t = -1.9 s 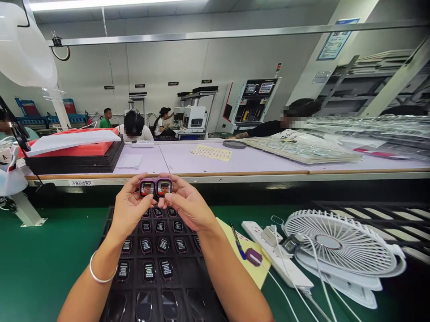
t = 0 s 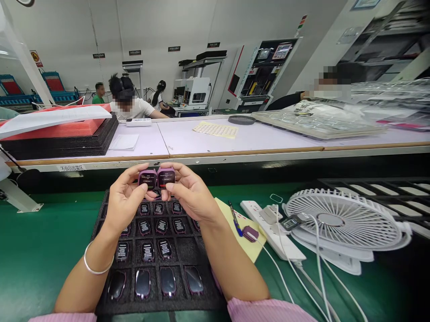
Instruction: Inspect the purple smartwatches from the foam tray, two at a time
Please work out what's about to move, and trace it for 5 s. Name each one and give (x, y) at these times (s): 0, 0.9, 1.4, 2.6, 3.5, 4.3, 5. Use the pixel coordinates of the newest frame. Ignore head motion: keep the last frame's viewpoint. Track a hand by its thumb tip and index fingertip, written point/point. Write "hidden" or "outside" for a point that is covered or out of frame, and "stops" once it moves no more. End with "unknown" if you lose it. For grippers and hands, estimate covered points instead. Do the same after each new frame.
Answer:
purple smartwatch: (148, 180) (109, 238) (126, 209) (190, 247) stops
purple smartwatch: (166, 179) (210, 211) hidden (211, 248) (207, 252) (207, 252) hidden
purple smartwatch: hidden hidden hidden hidden (86, 291) (141, 178) (139, 177)
purple smartwatch: (116, 284) (116, 284) (116, 284) hidden (108, 291) (156, 185) (155, 170)
left hand: (148, 183)/(148, 165) (107, 194)/(124, 195) (110, 195)/(126, 191) (194, 263)/(197, 242) (94, 286)/(89, 284) (153, 180)/(150, 168) (148, 180)/(143, 162)
right hand: (164, 185)/(161, 167) (212, 195)/(183, 195) unknown

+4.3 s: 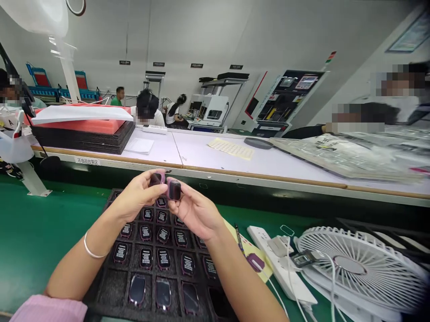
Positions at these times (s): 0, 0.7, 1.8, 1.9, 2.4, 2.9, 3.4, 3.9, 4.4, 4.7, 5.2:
purple smartwatch: (174, 190) (176, 175) (171, 180) (172, 180) (175, 181) (174, 181) (176, 181) (176, 181) (176, 181) (180, 177) (182, 177)
left hand: (169, 184)/(165, 173) (161, 183)/(157, 166) (159, 182)/(154, 165) (158, 182)/(153, 165) (158, 183)/(153, 165) (159, 182)/(154, 164) (158, 184)/(154, 165) (160, 184)/(156, 166) (163, 185)/(158, 166) (164, 176)/(160, 166) (162, 174)/(160, 161)
right hand: (177, 184)/(169, 178) (181, 181)/(175, 167) (179, 183)/(172, 172) (180, 183)/(174, 172) (182, 184)/(176, 172) (181, 184)/(174, 172) (182, 183)/(174, 172) (182, 183)/(175, 172) (182, 182)/(175, 172) (187, 172)/(178, 167) (187, 174)/(179, 169)

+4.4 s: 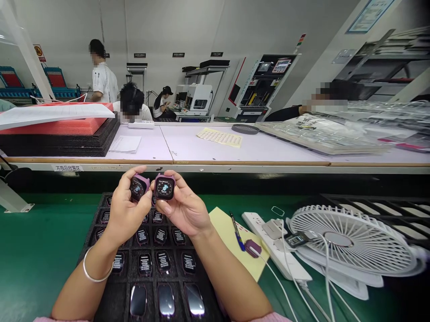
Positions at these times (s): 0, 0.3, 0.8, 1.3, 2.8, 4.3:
purple smartwatch: (139, 187) (144, 179) (149, 179) (151, 182) (153, 183) (153, 185)
purple smartwatch: (164, 187) (169, 180) (170, 180) (171, 182) stops
left hand: (152, 189)/(145, 168) (152, 178)/(147, 167) (150, 177)/(147, 162) (153, 184)/(152, 169) (155, 192)/(154, 170) (157, 187)/(156, 173)
right hand: (172, 185)/(164, 173) (177, 171)/(167, 166) (177, 173)/(169, 168) (169, 187)/(168, 171) (167, 193)/(167, 171) (170, 184)/(166, 172)

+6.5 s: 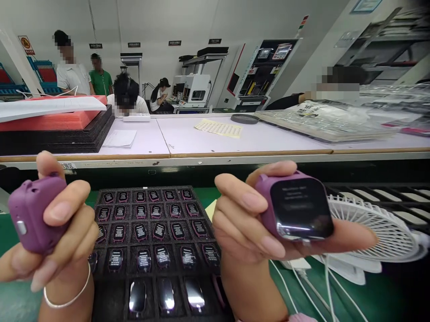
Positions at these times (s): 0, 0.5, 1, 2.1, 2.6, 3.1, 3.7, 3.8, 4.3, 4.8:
purple smartwatch: hidden hidden (72, 212) (138, 181) (136, 181) (133, 180) (140, 174) (142, 175) (149, 177) (150, 179)
purple smartwatch: (296, 207) (312, 214) (272, 207) (176, 181) (177, 185) (178, 189) (163, 175) (163, 176) (169, 177) (169, 178)

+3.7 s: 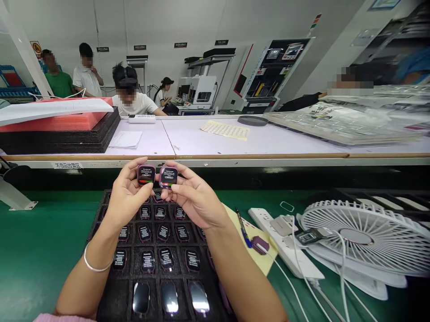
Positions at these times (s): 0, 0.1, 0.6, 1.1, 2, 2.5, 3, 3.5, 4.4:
purple smartwatch: (146, 174) (147, 175) (155, 178) (156, 180) (155, 181) (153, 177) (153, 150) (159, 62) (151, 85)
purple smartwatch: (169, 176) (169, 177) (175, 178) (175, 179) (174, 180) (172, 179) (182, 149) (207, 56) (193, 84)
left hand: (155, 183)/(147, 159) (155, 182)/(148, 162) (157, 183)/(156, 165) (154, 184)/(156, 166) (153, 184)/(156, 167) (150, 182)/(152, 163) (151, 159)/(152, 126) (155, 85)/(160, 10) (175, 105)/(153, 50)
right hand: (169, 187)/(165, 164) (168, 187)/(166, 164) (169, 182)/(170, 167) (169, 185)/(170, 168) (168, 185)/(169, 169) (178, 169)/(169, 167) (193, 134)/(180, 130) (212, 65)/(203, 28) (189, 105)/(186, 59)

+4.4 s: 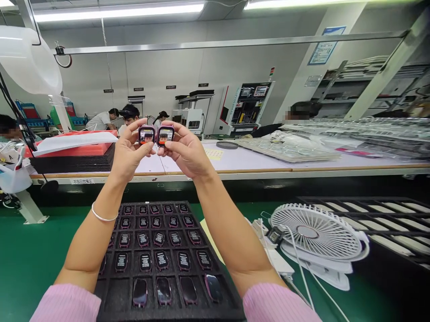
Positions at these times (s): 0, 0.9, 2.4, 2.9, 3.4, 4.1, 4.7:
purple smartwatch: (146, 135) (147, 159) (147, 186) (144, 194) (141, 203) (149, 190) (148, 191)
purple smartwatch: (165, 135) (164, 160) (164, 186) (175, 195) (190, 207) (166, 190) (166, 191)
left hand: (157, 144)/(147, 121) (157, 162)/(149, 146) (149, 188)/(149, 176) unknown
right hand: (163, 144)/(162, 124) (164, 160)/(161, 149) (162, 186)/(161, 178) unknown

